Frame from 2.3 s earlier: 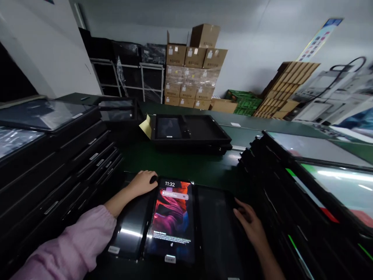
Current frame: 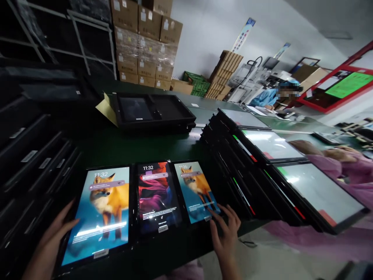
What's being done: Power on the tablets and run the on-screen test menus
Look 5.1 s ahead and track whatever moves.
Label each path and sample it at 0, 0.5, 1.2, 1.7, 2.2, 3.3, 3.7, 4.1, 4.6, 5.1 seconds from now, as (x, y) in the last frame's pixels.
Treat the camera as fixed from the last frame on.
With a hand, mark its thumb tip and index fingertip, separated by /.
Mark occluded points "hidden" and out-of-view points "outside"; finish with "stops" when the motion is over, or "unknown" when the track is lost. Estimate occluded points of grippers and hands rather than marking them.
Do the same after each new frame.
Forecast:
left hand: (81, 210)/(77, 197) (81, 212)/(76, 196) (83, 207)/(78, 201) (88, 206)/(78, 199) (82, 204)/(79, 198) (79, 207)/(76, 201) (78, 207)/(73, 200) (80, 206)/(73, 199) (84, 204)/(76, 196) (85, 207)/(77, 196)
right hand: (212, 218)/(208, 209) (191, 203)/(189, 193) (169, 216)/(167, 202) (167, 246)/(170, 221) (170, 233)/(170, 215) (174, 228)/(168, 222) (172, 219)/(168, 206) (212, 215)/(207, 211) (211, 206)/(207, 198) (170, 226)/(163, 218)

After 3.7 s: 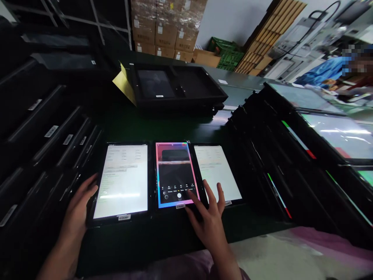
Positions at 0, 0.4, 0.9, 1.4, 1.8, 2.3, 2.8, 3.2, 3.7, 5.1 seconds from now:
left hand: (99, 182)/(95, 174) (101, 181)/(94, 173) (104, 180)/(96, 171) (105, 183)/(97, 171) (99, 195)/(97, 176) (100, 196)/(97, 177) (99, 192)/(97, 176) stops
right hand: (191, 204)/(188, 191) (237, 207)/(230, 202) (235, 198)/(231, 188) (190, 212)/(181, 203) (173, 210)/(165, 204) (183, 210)/(177, 211) (185, 197)/(178, 192) (171, 196)/(165, 186) (196, 196)/(186, 189) (195, 197)/(186, 192)

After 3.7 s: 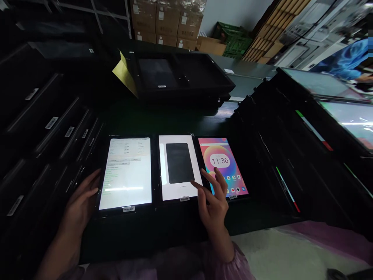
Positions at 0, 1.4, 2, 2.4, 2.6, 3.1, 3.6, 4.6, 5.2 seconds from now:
right hand: (201, 189)/(190, 182) (199, 190)/(190, 185) (194, 189)/(186, 186) (181, 188)/(176, 178) (197, 182)/(191, 178) (200, 182)/(194, 178) (174, 189)/(172, 177) (246, 172)/(238, 166) (242, 158)/(240, 151)

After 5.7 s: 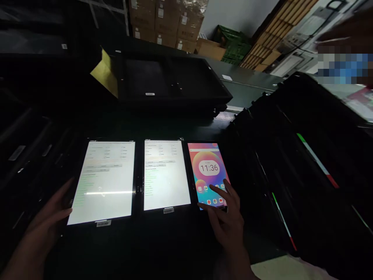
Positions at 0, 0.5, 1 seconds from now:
left hand: (80, 198)/(75, 175) (94, 224)/(72, 183) (66, 212)/(69, 189)
right hand: (208, 205)/(196, 205) (189, 203)/(179, 198) (156, 214)/(148, 213)

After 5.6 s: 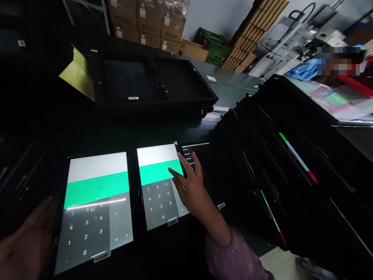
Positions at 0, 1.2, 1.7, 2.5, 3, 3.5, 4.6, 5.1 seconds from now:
right hand: (177, 179)/(169, 171) (166, 189)/(157, 182) (176, 180)/(167, 172) (135, 188)/(129, 182) (131, 184)/(126, 181) (115, 205)/(104, 200) (135, 186)/(126, 180) (171, 170)/(168, 162)

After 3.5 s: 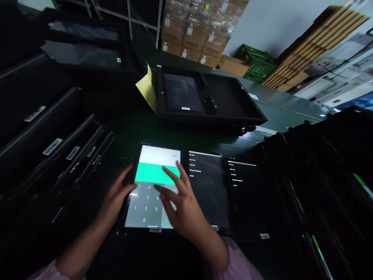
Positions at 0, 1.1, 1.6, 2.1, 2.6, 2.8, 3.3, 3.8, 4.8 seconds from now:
left hand: (138, 179)/(132, 164) (136, 177)/(132, 166) (132, 175)/(133, 165) (145, 153)/(138, 145) (144, 150)/(141, 144) (144, 150)/(141, 144) (138, 151)/(143, 144) (139, 152)/(142, 143) (140, 156)/(141, 146)
right hand: (164, 194)/(154, 186) (178, 182)/(170, 174) (213, 177)/(207, 168) (259, 183)/(246, 174) (260, 182)/(248, 174) (280, 187)/(277, 182) (280, 190)/(273, 188) (254, 198)/(242, 196) (209, 199)/(203, 202)

